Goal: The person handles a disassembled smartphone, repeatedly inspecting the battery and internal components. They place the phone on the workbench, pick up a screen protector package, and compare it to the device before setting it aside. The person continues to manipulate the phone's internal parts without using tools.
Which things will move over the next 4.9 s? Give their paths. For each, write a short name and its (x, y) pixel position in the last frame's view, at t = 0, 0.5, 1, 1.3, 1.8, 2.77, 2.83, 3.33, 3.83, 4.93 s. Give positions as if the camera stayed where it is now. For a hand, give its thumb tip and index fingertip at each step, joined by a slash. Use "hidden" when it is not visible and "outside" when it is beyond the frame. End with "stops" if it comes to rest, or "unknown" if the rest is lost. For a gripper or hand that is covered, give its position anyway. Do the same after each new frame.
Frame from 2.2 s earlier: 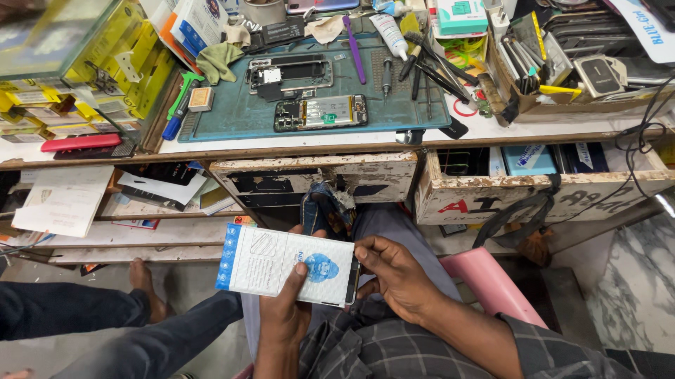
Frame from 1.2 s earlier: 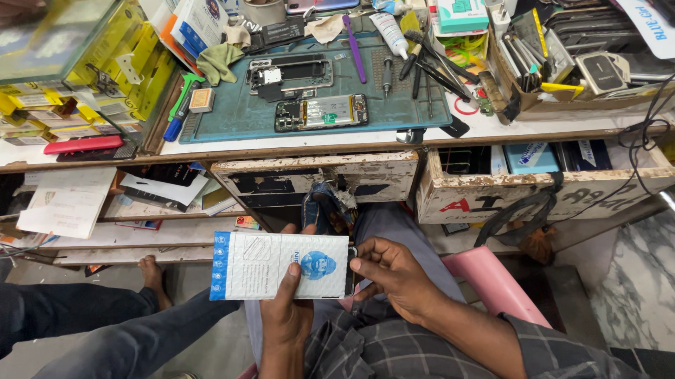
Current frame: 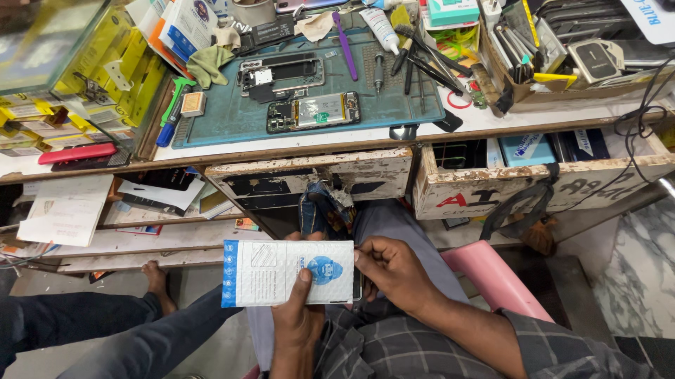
white and blue screen package: (288, 273) (289, 272) (285, 271) (287, 273) (316, 253) (329, 94) (321, 48) (292, 12) (292, 23) (292, 23)
opened smartphone with exposed battery: (313, 113) (313, 113) (313, 113) (313, 113) (313, 113) (313, 113) (313, 113) (313, 113) (313, 113) (305, 101)
left hand: (309, 270)/(296, 237) (312, 271)/(295, 236) (299, 270)/(286, 236) (302, 269)/(290, 235) (277, 262)/(281, 244) (305, 263)/(323, 247) (308, 263)/(325, 248) (335, 271)/(344, 263) (337, 273)/(344, 265) (328, 270)/(336, 257)
right hand: (355, 257)/(355, 268) (356, 252)/(351, 256) (350, 265)/(347, 264) (346, 263)/(344, 264) (369, 238)/(364, 227) (378, 72)/(378, 46) (376, 27)/(378, 5) outside unknown

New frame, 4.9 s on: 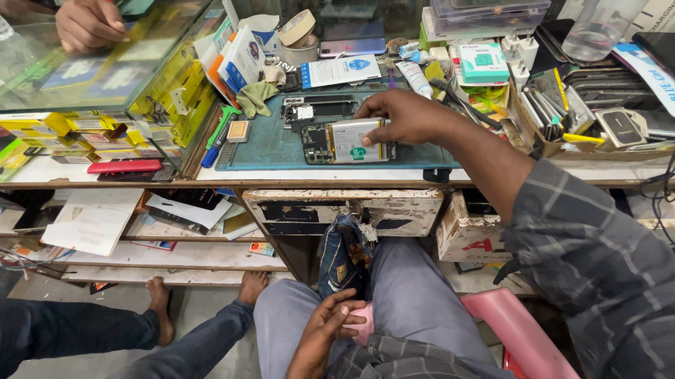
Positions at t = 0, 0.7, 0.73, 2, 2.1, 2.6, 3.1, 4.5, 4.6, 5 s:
opened smartphone with exposed battery: (349, 141) (341, 319) (340, 319) (337, 326) (338, 327) (342, 332) (345, 332) (335, 330) stops
left hand: (345, 306)/(353, 293) (339, 314)/(343, 286) (338, 314)/(343, 286) (343, 325)/(347, 288) stops
right hand: (363, 147)/(355, 124) (378, 334)/(366, 294) (384, 335)/(371, 295) (400, 333)/(387, 313) (401, 335)/(388, 315) (397, 347)/(386, 326) (396, 349)/(386, 328) (397, 342)/(390, 324) (396, 342)/(387, 325) (395, 342)/(386, 332)

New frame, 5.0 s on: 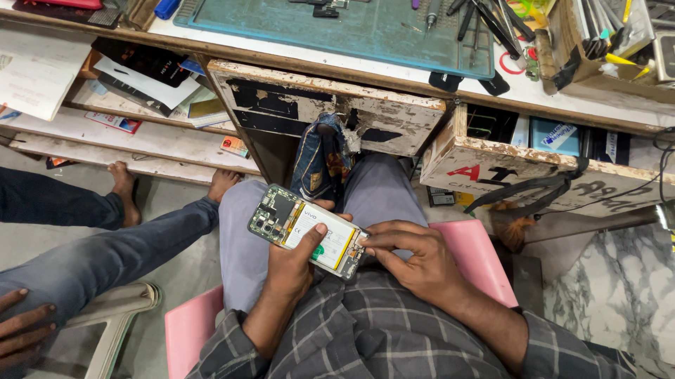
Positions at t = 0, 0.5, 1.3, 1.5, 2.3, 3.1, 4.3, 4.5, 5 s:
opened smartphone with exposed battery: (308, 232) (311, 234) (320, 245) (320, 245) (324, 246) stops
left hand: (323, 226)/(327, 204) (323, 225)/(329, 206) (342, 243)/(346, 220) (343, 243)/(346, 220) (347, 246)/(350, 223) (343, 238)/(346, 218) (345, 243)/(348, 222) (343, 241)/(346, 221) (339, 238)/(345, 218)
right hand: (374, 253)/(366, 242) (372, 254)/(376, 244) (381, 254)/(382, 240) (379, 256)/(383, 244) (376, 259)/(386, 250) (384, 250)/(389, 247) (378, 265)/(385, 254) stops

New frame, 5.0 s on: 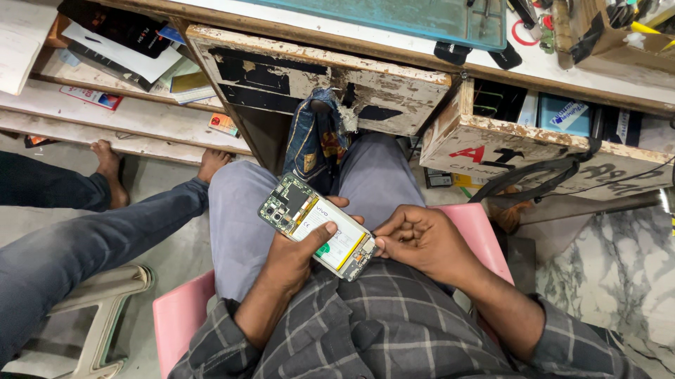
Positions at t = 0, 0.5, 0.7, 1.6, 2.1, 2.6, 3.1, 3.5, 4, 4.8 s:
opened smartphone with exposed battery: (319, 226) (321, 228) (324, 230) (331, 238) (333, 240) (330, 240) (327, 236) (318, 228) stops
left hand: (334, 223)/(340, 202) (334, 222)/(341, 202) (333, 221)/(344, 205) (340, 231)/(354, 220) (341, 232)/(356, 226) (336, 230)/(334, 198) (332, 229)/(335, 203) stops
right hand: (383, 241)/(383, 238) (385, 238)/(380, 235) (384, 240)/(374, 235) (383, 268)/(376, 254) (381, 272)/(377, 258) (378, 272)/(374, 257) (380, 262)/(370, 249) (379, 249)/(376, 234) (384, 236)/(379, 234) (385, 243)/(381, 233)

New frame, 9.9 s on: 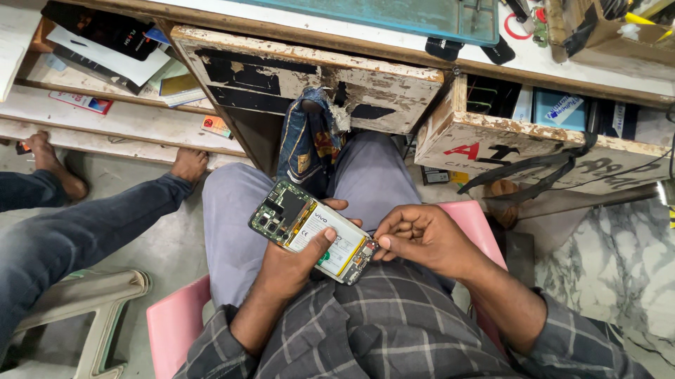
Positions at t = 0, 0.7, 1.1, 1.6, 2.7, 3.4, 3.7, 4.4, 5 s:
opened smartphone with exposed battery: (314, 232) (316, 226) (314, 227) (307, 241) (358, 241) (344, 249) (340, 255) (332, 253) (330, 253)
left hand: (333, 229)/(337, 206) (332, 223)/(338, 204) (331, 223)/(336, 202) (330, 241)/(332, 207) (378, 256)/(384, 190) (367, 250)/(376, 196) (365, 250)/(377, 208) (351, 237)/(369, 211) (350, 236)/(368, 210)
right hand: (384, 239)/(379, 238) (382, 234)/(371, 229) (380, 243)/(370, 231) (373, 243)/(371, 218) (386, 230)/(402, 210) (381, 219)/(389, 209) (380, 221)/(389, 213) (372, 224)/(379, 199) (371, 215)/(379, 203)

